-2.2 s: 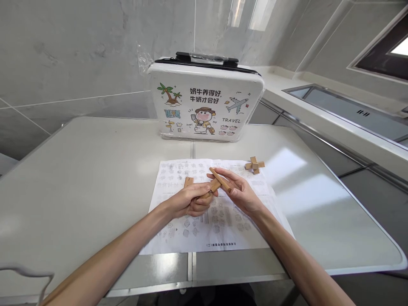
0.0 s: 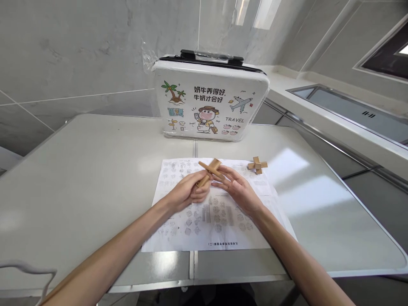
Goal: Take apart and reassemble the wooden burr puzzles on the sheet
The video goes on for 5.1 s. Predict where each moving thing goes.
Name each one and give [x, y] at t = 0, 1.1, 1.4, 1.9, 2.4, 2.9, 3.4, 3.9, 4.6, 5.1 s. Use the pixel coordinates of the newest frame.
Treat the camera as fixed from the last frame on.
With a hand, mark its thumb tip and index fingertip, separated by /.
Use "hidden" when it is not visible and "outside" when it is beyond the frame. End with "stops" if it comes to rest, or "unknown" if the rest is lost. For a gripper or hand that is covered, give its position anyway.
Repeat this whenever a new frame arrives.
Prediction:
brown notched wooden puzzle piece: [208, 173] [196, 163] [195, 162] [196, 162] [204, 168] [209, 174] [209, 180] [216, 180] stops
brown slotted wooden puzzle piece: [211, 171] [195, 159] [196, 158] [196, 158] [205, 164] [210, 169] [209, 171] [218, 177] [218, 181] [217, 180]
brown C-notched wooden puzzle piece: hidden [197, 200] [198, 204] [212, 190] [233, 167] [225, 172] [221, 172] [212, 175] [211, 179] [211, 178]
left hand: [207, 171]/[203, 186] [197, 163]/[202, 166] [196, 162]/[202, 165] [196, 163]/[204, 165] [205, 170]/[211, 172] [209, 175]/[211, 183] [209, 176]/[210, 186] [216, 188]/[218, 196] [215, 190]/[215, 206] [213, 187]/[213, 208]
right hand: [231, 183]/[217, 168] [199, 209]/[197, 187] [201, 208]/[203, 200] [214, 188]/[214, 189] [232, 170]/[227, 164] [227, 177]/[218, 166] [227, 177]/[219, 169] [222, 180]/[218, 179] [223, 184]/[220, 183] [221, 186]/[218, 194]

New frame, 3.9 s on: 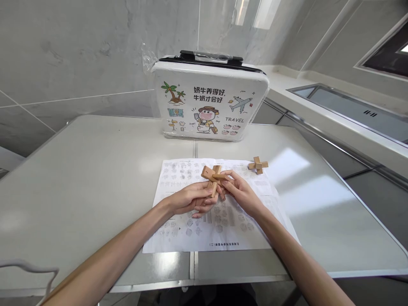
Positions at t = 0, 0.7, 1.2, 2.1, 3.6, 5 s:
brown notched wooden puzzle piece: [215, 180] [215, 182] [215, 182] [240, 161] stops
brown slotted wooden puzzle piece: [218, 177] [218, 181] [217, 180] [238, 158] [243, 159] [243, 159]
brown C-notched wooden puzzle piece: [212, 175] [210, 179] [211, 178] [238, 161] [242, 160] [242, 160]
left hand: [216, 188]/[218, 196] [215, 190]/[215, 206] [213, 188]/[213, 208] [211, 186]/[214, 197] stops
right hand: [222, 180]/[218, 179] [223, 184]/[220, 184] [221, 187]/[218, 194] [239, 168]/[243, 167] [227, 173]/[225, 177] [227, 173]/[226, 177]

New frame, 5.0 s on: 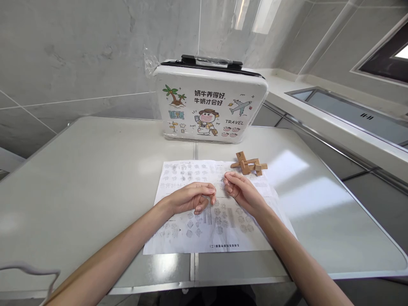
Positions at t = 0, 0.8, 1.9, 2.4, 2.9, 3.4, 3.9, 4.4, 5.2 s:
light wooden burr puzzle: [258, 167] [258, 167] [258, 167] [257, 166] [259, 166] [269, 157] [219, 178] [216, 182] [213, 178]
left hand: [216, 193]/[214, 198] [216, 193]/[214, 198] [215, 193]/[213, 198] [215, 193]/[213, 198] [215, 193]/[213, 198] [215, 193]/[212, 197] [218, 186]/[216, 171] [220, 196]/[222, 176] [220, 194]/[214, 171]
right hand: [227, 175]/[226, 179] [228, 175]/[226, 178] [240, 167]/[243, 176] [261, 166]/[261, 173] [260, 164]/[259, 164] [264, 160]/[256, 165] [216, 189]/[219, 196] [216, 192]/[218, 200] [220, 183]/[220, 181]

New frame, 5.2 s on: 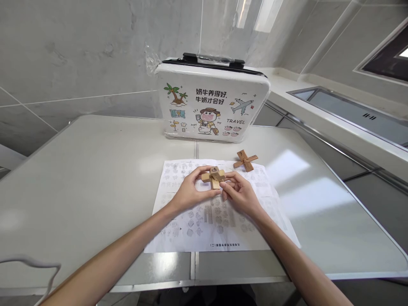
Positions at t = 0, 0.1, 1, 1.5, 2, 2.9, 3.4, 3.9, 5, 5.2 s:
light wooden burr puzzle: [214, 177] [215, 177] [216, 174] [211, 172] [211, 177] [210, 181] [202, 176] [184, 162] [176, 167] [176, 167]
left hand: [221, 193]/[215, 170] [221, 192]/[215, 171] [211, 177]/[212, 176] [206, 173]/[203, 175] [203, 182]/[202, 181] [215, 195]/[222, 180] [208, 180]/[208, 169] [192, 169]/[196, 162] [203, 178]/[207, 174] [210, 190]/[213, 189]
right hand: [221, 183]/[221, 180] [222, 181]/[222, 178] [224, 179]/[221, 177] [219, 183]/[218, 180] [223, 181]/[229, 183] [217, 189]/[220, 189] stops

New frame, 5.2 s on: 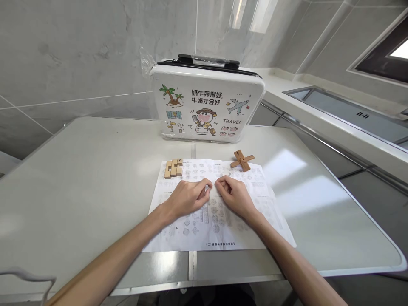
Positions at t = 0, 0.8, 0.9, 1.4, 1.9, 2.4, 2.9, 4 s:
brown notched wooden puzzle piece: [242, 161] [242, 161] [242, 161] [242, 161] [240, 160] [218, 172] [211, 174] [210, 180]
brown slotted wooden puzzle piece: [242, 160] [242, 160] [242, 160] [242, 160] [239, 159] [218, 168] [213, 170] [213, 175]
brown C-notched wooden puzzle piece: [242, 161] [242, 161] [242, 161] [242, 161] [239, 161] [217, 173] [211, 174] [213, 176]
left hand: [207, 190]/[210, 189] [207, 193]/[210, 194] [207, 193]/[210, 194] [207, 193]/[210, 194] [207, 193]/[210, 194] [207, 181]/[206, 174] [208, 183]/[205, 186] [208, 185]/[207, 186]
right hand: [217, 183]/[217, 188] [224, 173]/[223, 181] [229, 170]/[227, 177] [246, 163]/[242, 166] [239, 165]/[240, 171] [222, 181]/[228, 193] [220, 177]/[223, 191] [219, 177]/[220, 188]

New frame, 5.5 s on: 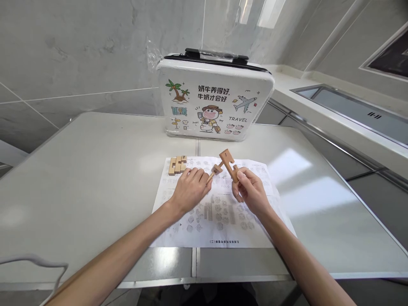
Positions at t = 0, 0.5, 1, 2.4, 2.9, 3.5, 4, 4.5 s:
brown notched wooden puzzle piece: [214, 173] [209, 169] [216, 176] [224, 185] [223, 186] [226, 186] [228, 185] [215, 172]
brown slotted wooden puzzle piece: [217, 169] [212, 164] [222, 174] [229, 184] [236, 182] [240, 181] [243, 179] [237, 172]
brown C-notched wooden puzzle piece: [229, 167] [220, 173] stops
left hand: [211, 180]/[207, 182] [208, 173]/[205, 186] [215, 181]/[210, 194] [222, 189]/[215, 205] [223, 189]/[216, 204] [223, 189]/[217, 204] [223, 189]/[216, 204] [213, 177]/[207, 191]
right hand: [237, 172]/[237, 181] [230, 171]/[231, 182] [227, 182]/[226, 180] [238, 170]/[217, 181] [238, 174]/[225, 178] [239, 172]/[230, 179] [240, 170]/[234, 177] [239, 166]/[236, 165]

